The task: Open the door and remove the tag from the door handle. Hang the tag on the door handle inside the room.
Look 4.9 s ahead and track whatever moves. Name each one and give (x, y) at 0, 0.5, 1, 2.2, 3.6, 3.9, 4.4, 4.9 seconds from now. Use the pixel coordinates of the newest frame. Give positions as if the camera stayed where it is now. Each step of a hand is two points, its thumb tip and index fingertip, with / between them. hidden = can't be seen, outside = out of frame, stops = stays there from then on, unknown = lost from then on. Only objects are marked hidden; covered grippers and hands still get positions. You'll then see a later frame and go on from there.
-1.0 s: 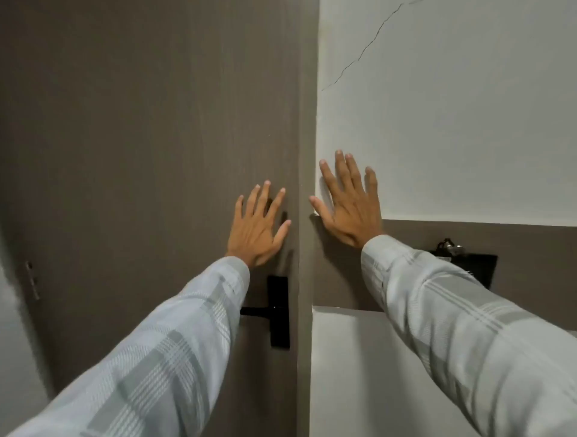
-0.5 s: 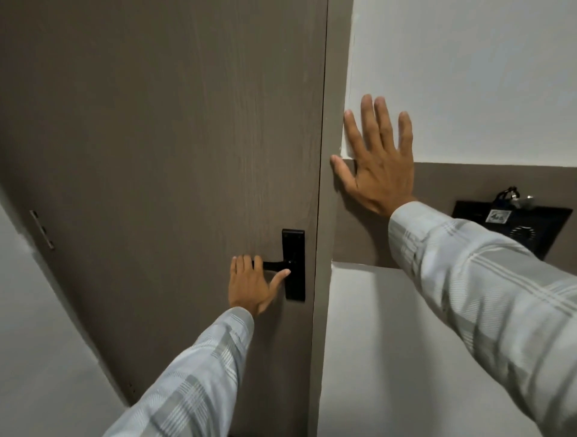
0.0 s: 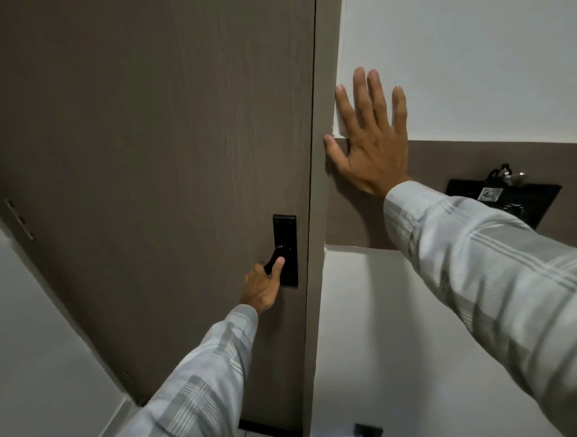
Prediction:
brown wooden door with black handle: (176, 189) (169, 190) (200, 196) (167, 269) hidden hidden hidden hidden
white do-not-disturb tag: hidden hidden (302, 274) (230, 330) outside outside outside outside
left hand: (281, 259)/(269, 278) (265, 267)/(240, 262) (254, 290)/(222, 279) (256, 362)/(215, 314) outside outside outside outside
right hand: (331, 133)/(347, 83) (331, 140)/(347, 88) (337, 212)/(325, 171) (234, 329)/(232, 333) outside outside outside outside

